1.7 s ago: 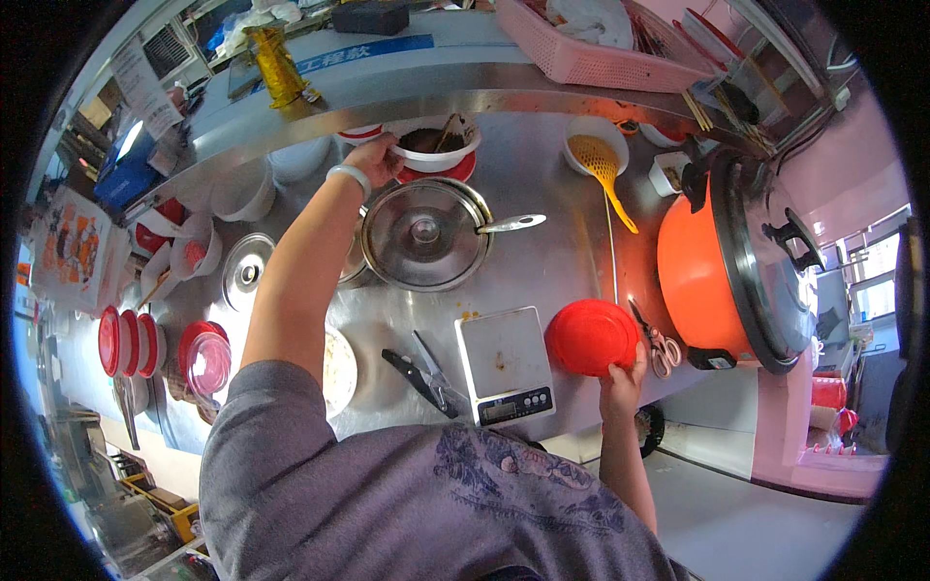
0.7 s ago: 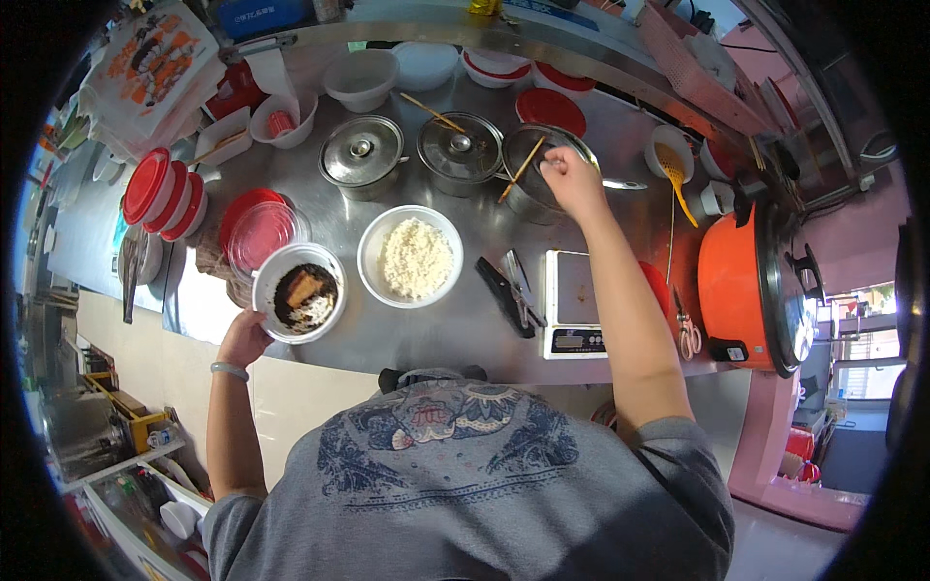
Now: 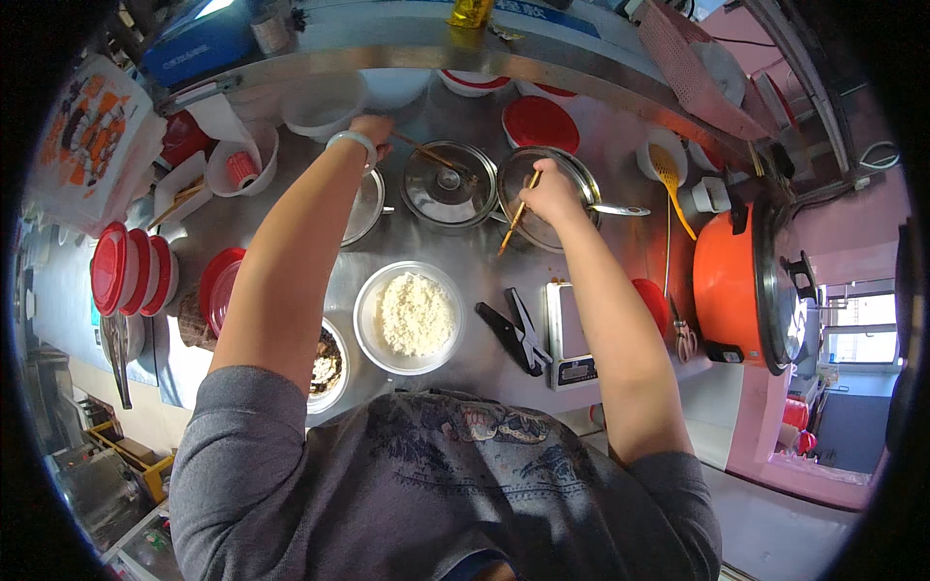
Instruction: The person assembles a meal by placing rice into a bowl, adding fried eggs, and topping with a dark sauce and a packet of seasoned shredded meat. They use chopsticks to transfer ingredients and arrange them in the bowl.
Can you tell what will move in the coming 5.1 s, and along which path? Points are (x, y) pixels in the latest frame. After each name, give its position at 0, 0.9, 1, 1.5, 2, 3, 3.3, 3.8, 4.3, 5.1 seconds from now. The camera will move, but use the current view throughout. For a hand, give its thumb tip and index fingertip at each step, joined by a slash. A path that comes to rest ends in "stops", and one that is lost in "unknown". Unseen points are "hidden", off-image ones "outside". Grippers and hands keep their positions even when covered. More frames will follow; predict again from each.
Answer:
pair of wooden chopsticks: (519, 212) (424, 279) (440, 273) (456, 308) (404, 328) (345, 375) stops
left hand: (390, 120)/(387, 129) (424, 268)/(425, 250) (432, 281)/(436, 252) (383, 349)/(364, 330) (333, 405)/(352, 403) outside outside outside outside unknown
right hand: (525, 193)/(541, 168) (417, 287)/(413, 267) (415, 288)/(415, 274) (447, 289)/(451, 288) (448, 299)/(436, 302) (357, 379)/(351, 368) (266, 496)/(263, 491) (241, 538)/(238, 529) (228, 547)/(224, 539) unknown

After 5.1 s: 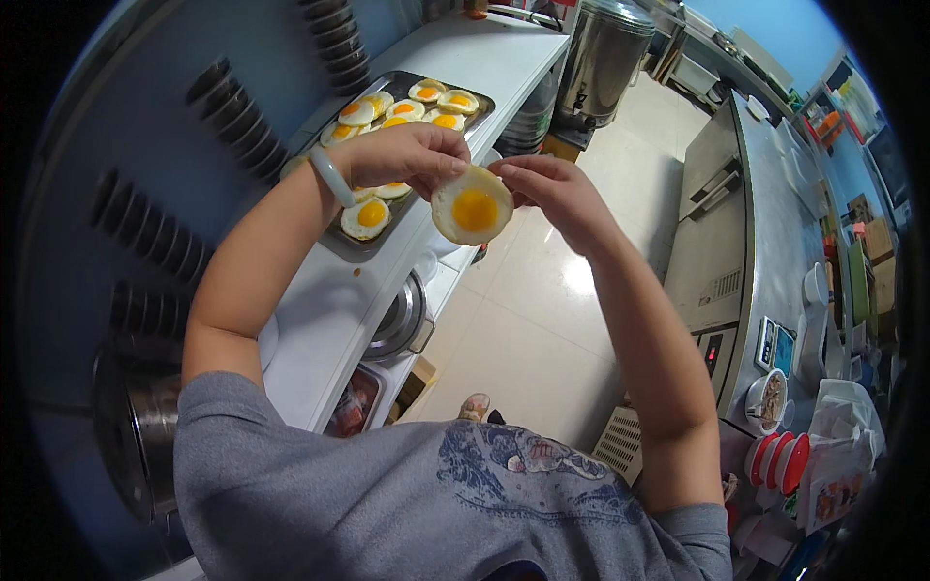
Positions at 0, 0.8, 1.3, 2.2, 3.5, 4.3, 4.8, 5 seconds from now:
fried egg: (472, 206) (556, 206) (614, 260) (670, 327) outside outside outside outside
fried egg: (295, 168) (295, 168) (297, 182) (385, 119) outside outside outside outside
left hand: (471, 164)/(464, 173) (295, 154)/(305, 149) (289, 165)/(288, 162) (368, 96)/(365, 99) outside/(678, 578) outside/(665, 579) outside outside
right hand: (502, 167)/(489, 171) (589, 187)/(566, 181) (645, 247)/(625, 236) (703, 326)/(686, 306) outside outside outside outside

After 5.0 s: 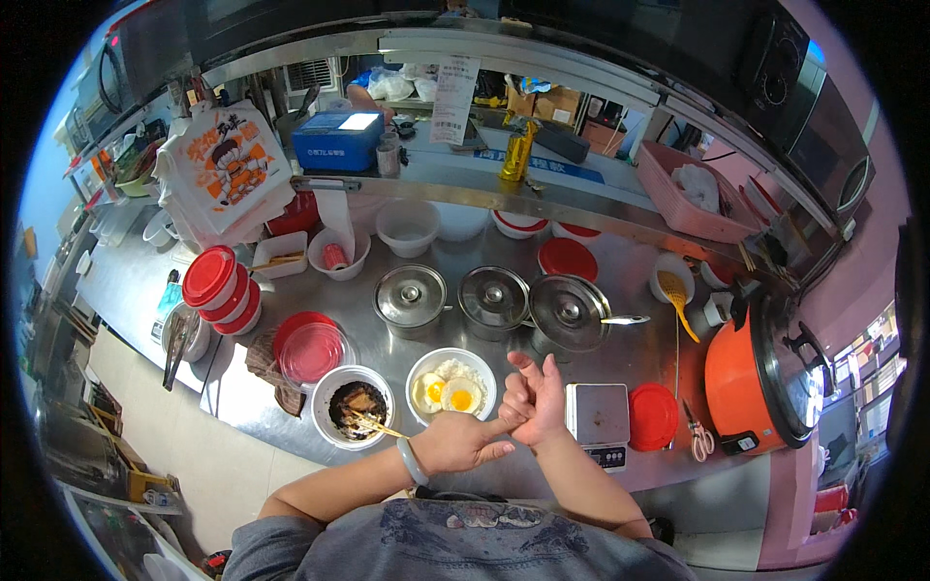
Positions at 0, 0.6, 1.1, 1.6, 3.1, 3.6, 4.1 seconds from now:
left hand: (508, 452)/(517, 421) (431, 448)/(408, 384) (348, 488)/(317, 411) (312, 434)/(309, 422) (341, 415)/(342, 406) (351, 406)/(347, 406) (344, 430)/(343, 423)
right hand: (552, 354)/(511, 358) (413, 464)/(397, 460) (357, 504)/(369, 501) (476, 453)/(472, 439) (382, 399)/(391, 410) (376, 403)/(381, 405) (374, 400)/(380, 405)

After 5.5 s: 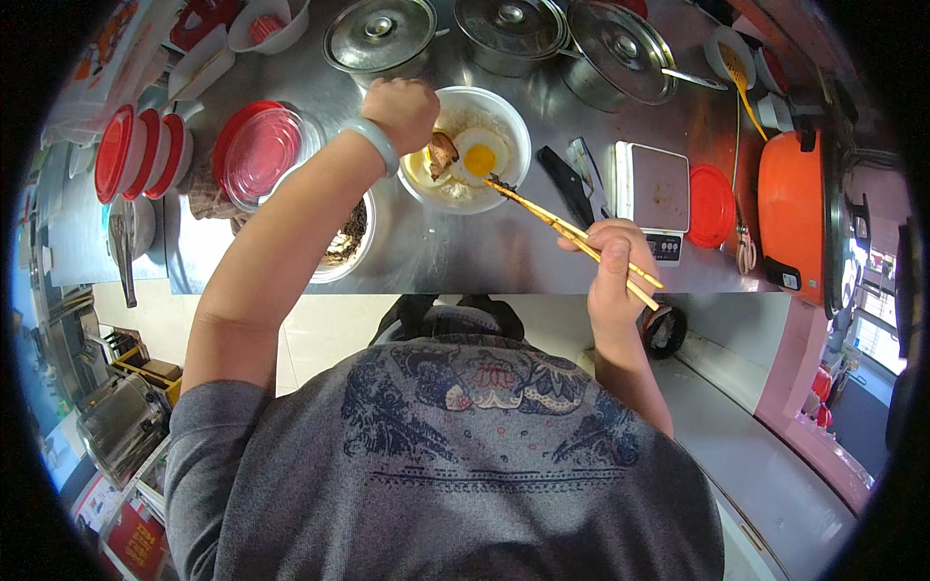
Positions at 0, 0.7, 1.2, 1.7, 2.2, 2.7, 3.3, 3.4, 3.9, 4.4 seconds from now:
pair of wooden chopsticks: (574, 237) (573, 235) (432, 223) (395, 201) (377, 174) (351, 149) (326, 149) (323, 153) (319, 168) (328, 161)
braised pork slice: (442, 153) (443, 179) stops
braised pork slice: hidden hidden (336, 205) (344, 206) (340, 208) (339, 209) (327, 218) (326, 219) (306, 216) (274, 237)
left hand: (418, 124)/(412, 122) (418, 150)/(419, 137) (318, 207)/(321, 194) (339, 201)/(331, 197) (331, 207)/(327, 201) (329, 204)/(324, 202) (318, 214)/(313, 214) (318, 215)/(313, 214) (308, 234)/(308, 227) (268, 242)/(264, 239)
right hand: (616, 238)/(593, 239) (608, 232)/(585, 238) (433, 208)/(432, 220) (376, 192)/(386, 198) (354, 160)/(362, 171) (319, 132)/(337, 153) (291, 138)/(311, 155) (290, 142)/(309, 156) (290, 152)/(308, 161) (300, 148)/(318, 159)

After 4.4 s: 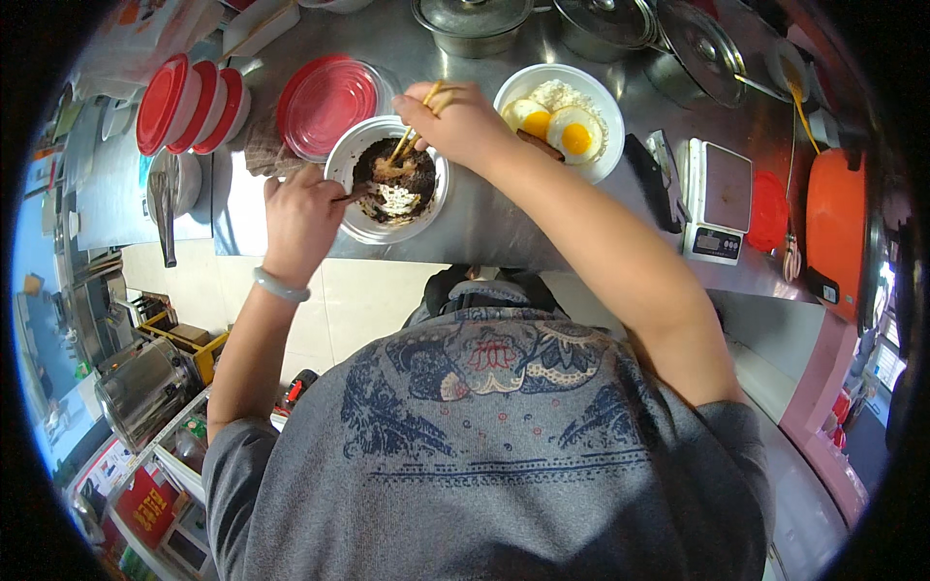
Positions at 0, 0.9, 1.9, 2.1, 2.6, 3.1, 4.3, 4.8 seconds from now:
white bowl with dark sauce: (387, 179) (387, 179) (387, 179) (387, 179) (387, 179) (387, 179) (528, 117) (554, 95)
pair of wooden chopsticks: (417, 122) (712, 201) (435, 138) (440, 136) (694, 207) (690, 221) (631, 160) (669, 186)
braised pork slice: (353, 195) (578, 145) stops
braised pork slice: (389, 170) hidden (401, 157) (382, 165) (505, 115) (520, 124) hidden hidden
left hand: (342, 200)/(339, 197) (554, 114)/(553, 89) (391, 161)/(388, 159) (377, 181)/(372, 175) (480, 120)/(477, 110) (480, 148)/(490, 137) (454, 144)/(465, 125) (485, 131)/(492, 101)
right hand: (395, 102)/(411, 117) (766, 212)/(737, 209) (416, 126)/(430, 130) (422, 124)/(435, 129) (748, 220)/(716, 214) (740, 232)/(708, 227) (652, 150)/(627, 140) (696, 182)/(658, 168)

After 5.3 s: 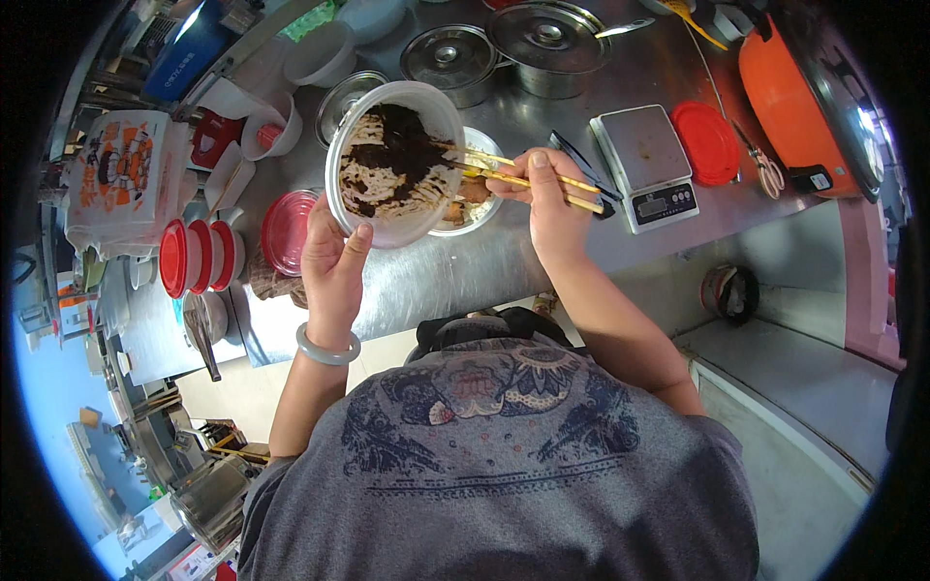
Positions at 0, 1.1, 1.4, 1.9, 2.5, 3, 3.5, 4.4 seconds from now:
white bowl with dark sauce: (395, 164) (380, 163) (401, 155) (444, 170) (437, 170) (386, 169) (392, 169) (396, 168)
pair of wooden chopsticks: (523, 176) (457, 205) (499, 227) (558, 273) (546, 269) (486, 177) (481, 194) (477, 197)
left hand: (365, 226)/(359, 199) (341, 233)/(336, 200) (333, 229)/(340, 213) (354, 245)/(365, 227) (358, 263)/(360, 248) (365, 229)/(350, 228) (379, 230)/(367, 226) (375, 233)/(364, 226)
right hand: (534, 151)/(509, 160) (460, 202)/(449, 202) (499, 227)/(495, 228) (573, 305)/(580, 304) (567, 315)/(581, 299) (492, 164)/(479, 168) (486, 176)/(469, 188) (487, 186)/(472, 189)

